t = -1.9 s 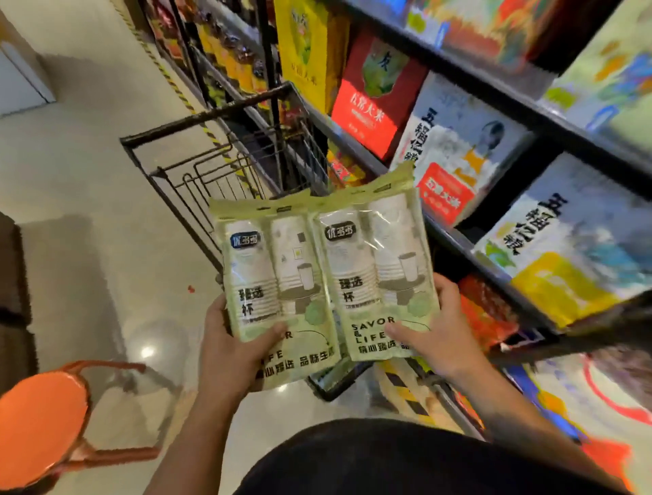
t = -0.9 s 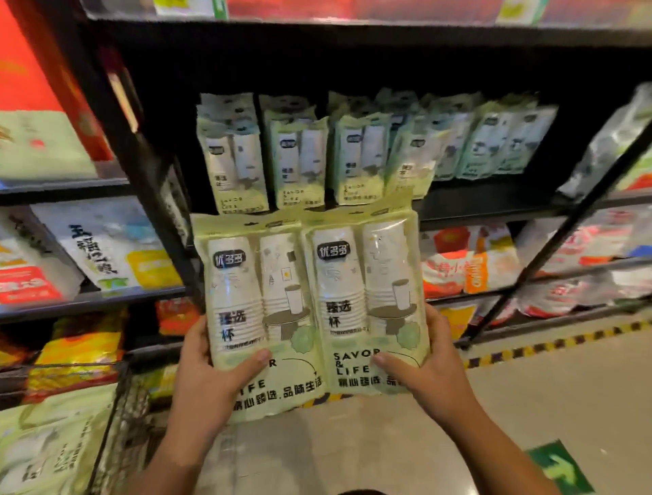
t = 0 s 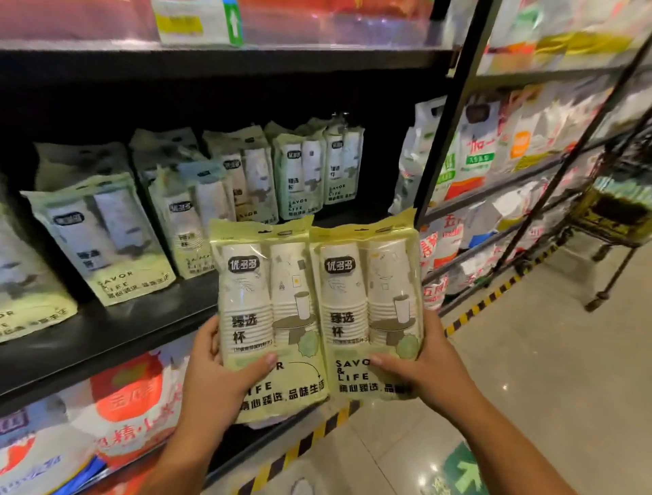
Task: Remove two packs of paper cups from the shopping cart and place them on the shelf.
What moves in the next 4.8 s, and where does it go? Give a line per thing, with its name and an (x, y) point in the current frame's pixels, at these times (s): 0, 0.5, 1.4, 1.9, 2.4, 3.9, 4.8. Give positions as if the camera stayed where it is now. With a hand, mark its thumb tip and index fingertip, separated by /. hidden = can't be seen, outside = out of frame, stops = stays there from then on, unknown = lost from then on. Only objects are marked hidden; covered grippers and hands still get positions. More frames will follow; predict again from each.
green pack of paper cups: (270, 318) (300, 220) (281, 209) (260, 204) (258, 204) hidden hidden
green pack of paper cups: (367, 309) (373, 222) (329, 198) (321, 188) (315, 191) hidden hidden
left hand: (273, 367)/(235, 319) (302, 252)/(271, 217) (295, 226)/(268, 212) (271, 224)/(256, 225) (272, 227)/(253, 227) outside unknown
right hand: (370, 367)/(400, 312) (369, 255)/(388, 226) (337, 219)/(341, 203) (329, 211)/(334, 206) (331, 216)/(337, 201) (175, 463)/(145, 463) outside

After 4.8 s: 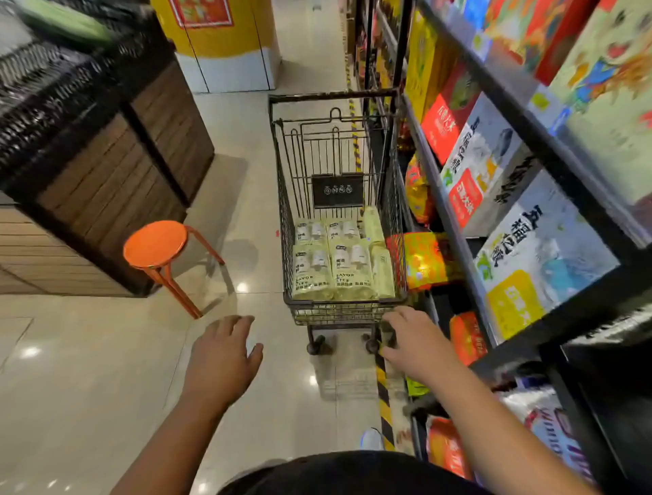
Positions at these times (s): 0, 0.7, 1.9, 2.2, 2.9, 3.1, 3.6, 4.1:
green pack of paper cups: (312, 270) (312, 270) (312, 262) (311, 265) (319, 259) (322, 256) (313, 200) (318, 134)
green pack of paper cups: (351, 268) (351, 268) (348, 260) (348, 259) (350, 246) (351, 249) (353, 201) (371, 143)
left hand: (258, 354)/(247, 327) (277, 257)/(277, 243) (319, 269)/(299, 264) (325, 272)/(292, 267) (339, 260)/(311, 260) (334, 257)/(311, 255) (320, 205)/(304, 195) (310, 153)/(313, 121)
right hand: (385, 350)/(385, 315) (357, 254)/(361, 238) (342, 270)/(369, 253) (342, 270)/(370, 252) (340, 261)/(362, 250) (348, 262)/(367, 252) (345, 215)/(371, 207) (353, 176)/(400, 151)

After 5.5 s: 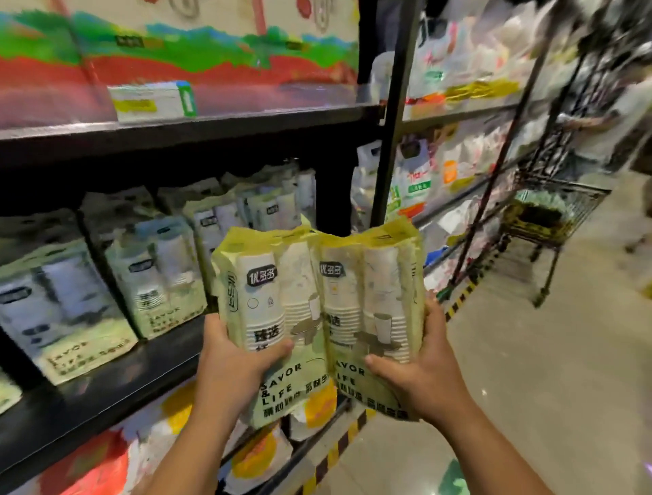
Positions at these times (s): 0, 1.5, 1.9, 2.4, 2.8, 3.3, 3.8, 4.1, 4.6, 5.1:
green pack of paper cups: (273, 322) (284, 251) (288, 248) (307, 251) (324, 240) (324, 230) stops
green pack of paper cups: (372, 316) (329, 214) (320, 210) (320, 186) stops
left hand: (293, 345)/(244, 320) (302, 256)/(275, 241) (305, 254)/(280, 236) (318, 262)/(300, 248) (323, 269)/(308, 249) (293, 281)/(284, 282) (291, 284)/(284, 284) (291, 289)/(283, 284) (291, 291)/(283, 283) (294, 281)/(286, 281)
right hand: (364, 362)/(405, 297) (327, 233)/(343, 216) (323, 227)/(334, 222) (332, 249)/(330, 236) (331, 248)/(337, 233) (317, 243)/(345, 219) (302, 245)/(341, 221) (312, 248)/(346, 225) (316, 247)/(348, 221) (319, 249)/(351, 224)

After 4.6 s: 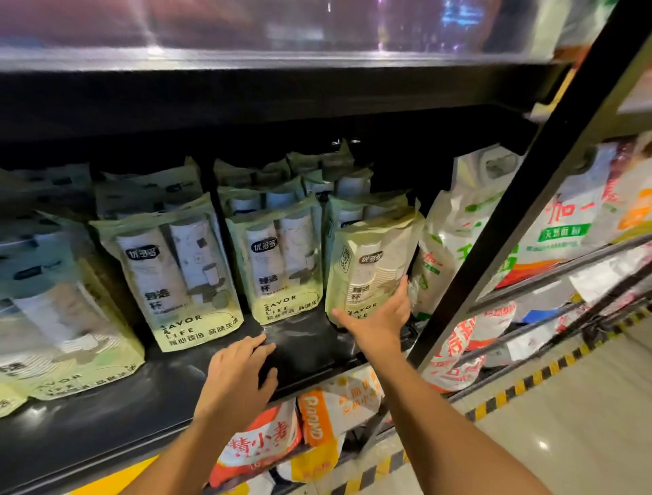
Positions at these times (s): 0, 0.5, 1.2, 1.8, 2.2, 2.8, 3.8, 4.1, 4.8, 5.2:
left hand: (272, 374)/(270, 350) (275, 367)/(274, 349) (232, 494)/(222, 456) outside unknown
right hand: (334, 311)/(405, 276) (336, 318)/(409, 283) (336, 449)/(331, 420) outside outside unknown

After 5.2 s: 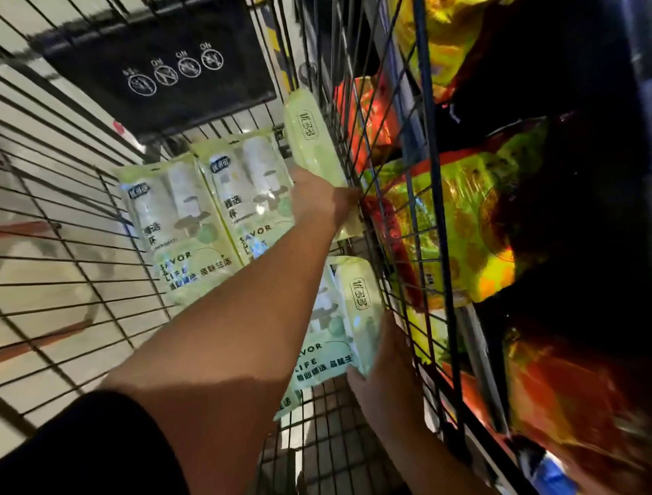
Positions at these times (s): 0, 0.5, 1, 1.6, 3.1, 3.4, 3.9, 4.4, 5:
green pack of paper cups: (318, 153) (268, 201) (154, 367) hidden hidden hidden hidden hidden hidden
green pack of paper cups: (360, 306) (363, 310) (327, 359) hidden hidden hidden hidden outside outside
left hand: (360, 188)/(297, 169) (310, 229)/(245, 215) (198, 446)/(123, 341) unknown
right hand: (345, 366)/(386, 305) (351, 369)/(382, 310) (328, 444)/(371, 360) unknown

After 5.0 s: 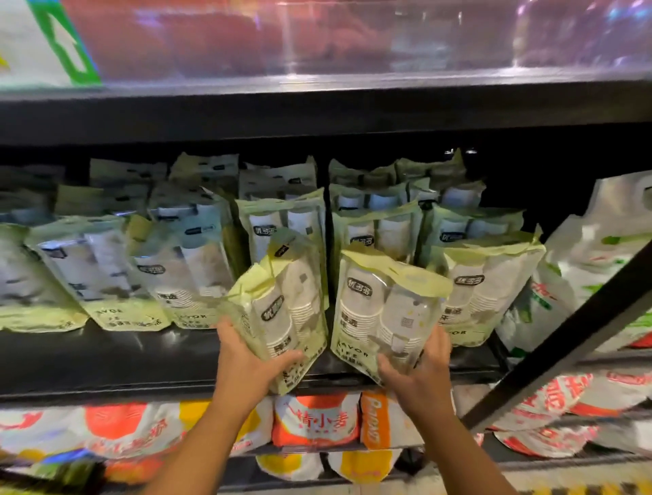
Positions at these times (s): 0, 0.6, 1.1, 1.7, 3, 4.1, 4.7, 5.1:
green pack of paper cups: (282, 311) (269, 292) (275, 290) (288, 292) (209, 369) hidden hidden hidden
green pack of paper cups: (387, 314) (389, 297) (386, 290) (384, 289) hidden hidden hidden hidden
left hand: (303, 358)/(253, 314) (264, 329)/(262, 295) (269, 322)/(257, 293) (282, 342)/(257, 307) outside outside outside outside
right hand: (378, 362)/(410, 323) (384, 325)/(407, 305) (393, 321)/(413, 290) (390, 325)/(412, 307) outside outside outside outside

